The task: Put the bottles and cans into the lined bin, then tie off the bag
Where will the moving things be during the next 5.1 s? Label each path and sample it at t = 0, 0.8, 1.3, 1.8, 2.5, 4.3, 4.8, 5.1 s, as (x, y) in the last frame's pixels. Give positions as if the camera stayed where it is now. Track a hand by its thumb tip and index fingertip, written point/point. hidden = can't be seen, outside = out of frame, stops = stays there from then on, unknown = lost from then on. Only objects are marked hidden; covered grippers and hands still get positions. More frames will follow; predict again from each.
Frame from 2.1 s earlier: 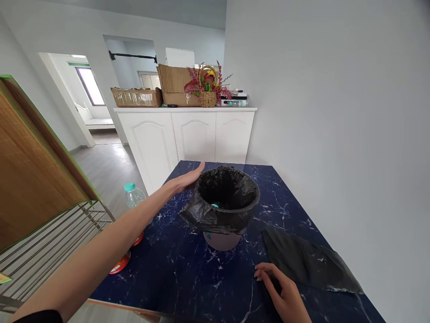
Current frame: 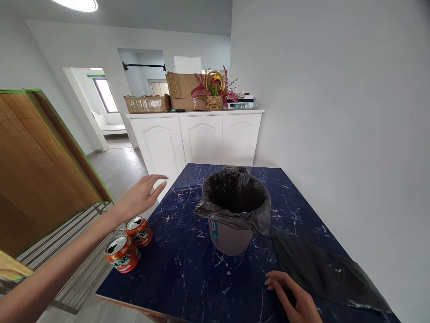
orange soda can: (140, 231) (188, 170) (235, 203) (235, 203) (235, 203) hidden hidden hidden
orange soda can: (123, 254) (123, 254) (123, 254) (134, 257) (235, 189) (215, 209) stops
left hand: (168, 185)/(169, 181) (191, 171)/(182, 150) (183, 206)/(185, 186) (141, 247)/(141, 237) (220, 177)/(217, 163) (169, 244)/(172, 228) stops

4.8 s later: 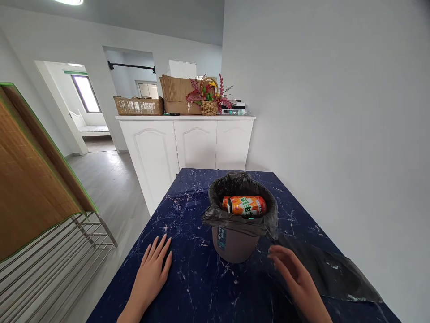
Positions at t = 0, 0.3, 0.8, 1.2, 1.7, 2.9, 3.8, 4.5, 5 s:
black trash bag with rubbish: (242, 210) (242, 210) (228, 225) (241, 229) (236, 200) (86, 195) outside outside hidden
mauve plastic bin: (237, 237) (237, 237) (234, 242) (228, 249) stops
left hand: (171, 256)/(171, 238) (170, 256)/(171, 238) (184, 237)/(192, 241) (200, 196)/(195, 201) (203, 158)/(191, 160) unknown
right hand: (277, 257)/(269, 249) (267, 225)/(258, 217) unknown

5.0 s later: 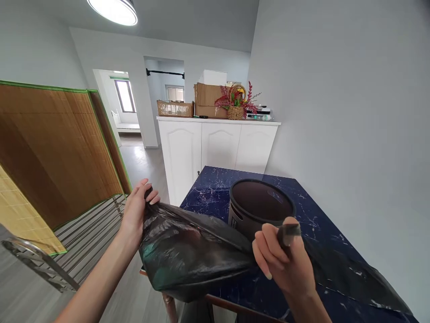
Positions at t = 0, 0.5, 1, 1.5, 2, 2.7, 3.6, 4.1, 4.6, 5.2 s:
black trash bag with rubbish: (191, 251) (183, 283) (198, 275) (198, 266) (204, 275) (192, 270) (204, 275) (212, 270) stops
left hand: (158, 179)/(148, 184) (199, 201)/(200, 188) (201, 232)/(204, 237) (172, 206)/(165, 223) (177, 203)/(168, 221) (183, 217)/(178, 242) (212, 256)/(211, 278) (205, 232)/(195, 254) unknown
right hand: (287, 228)/(278, 244) (179, 229)/(185, 221) (193, 219)/(190, 224) (261, 240)/(255, 227) (248, 306)/(256, 266) (219, 217)/(212, 224) (222, 219)/(201, 233) (216, 241)/(211, 238) (218, 220)/(217, 227) (227, 244)/(225, 249)

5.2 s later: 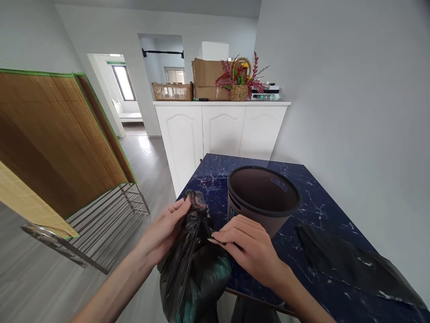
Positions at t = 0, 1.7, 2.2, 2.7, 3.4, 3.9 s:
black trash bag with rubbish: (195, 269) (416, 239) (327, 193) (320, 193) stops
left hand: (197, 200)/(199, 207) (207, 216)/(207, 221) (211, 223)/(210, 228) (212, 222)/(211, 228) (256, 215)/(257, 192) (261, 213)/(259, 202)
right hand: (218, 238)/(215, 245) outside (301, 184)/(304, 192) (309, 220)/(308, 221) (311, 249)/(306, 250) (311, 251)/(304, 250)

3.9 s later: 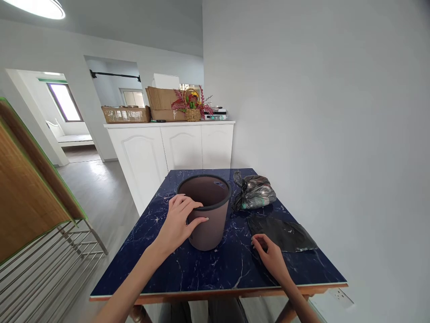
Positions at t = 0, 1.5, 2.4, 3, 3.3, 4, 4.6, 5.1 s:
mauve plastic bin: (205, 212) (157, 192) (153, 194) (174, 205) (196, 207) (200, 220) stops
empty black trash bag: (282, 234) (282, 234) (282, 234) (282, 234) (282, 234) (282, 238) (243, 292) (234, 279)
left hand: (204, 217)/(203, 208) (162, 220)/(162, 203) (155, 252)/(156, 257) (153, 254)/(156, 259) (156, 254)/(157, 257) (158, 253)/(157, 255) (207, 284)/(208, 241) (204, 258)/(209, 248)
right hand: (253, 239)/(252, 242) (252, 242)/(251, 244) (152, 185)/(156, 176) (182, 199)/(187, 199) (208, 207)/(211, 205) (263, 248)/(267, 251) (263, 271)/(275, 276) (256, 240)/(262, 247)

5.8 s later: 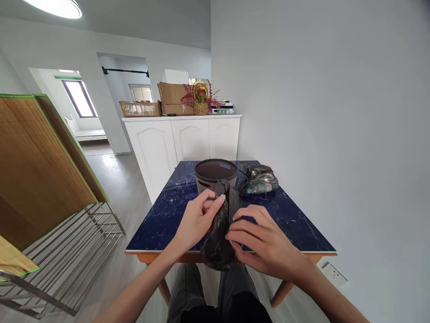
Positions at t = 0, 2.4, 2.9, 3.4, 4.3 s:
empty black trash bag: (222, 226) (154, 238) (186, 199) (207, 173) (194, 162)
right hand: (237, 241)/(225, 241) (228, 204)/(217, 195) unknown

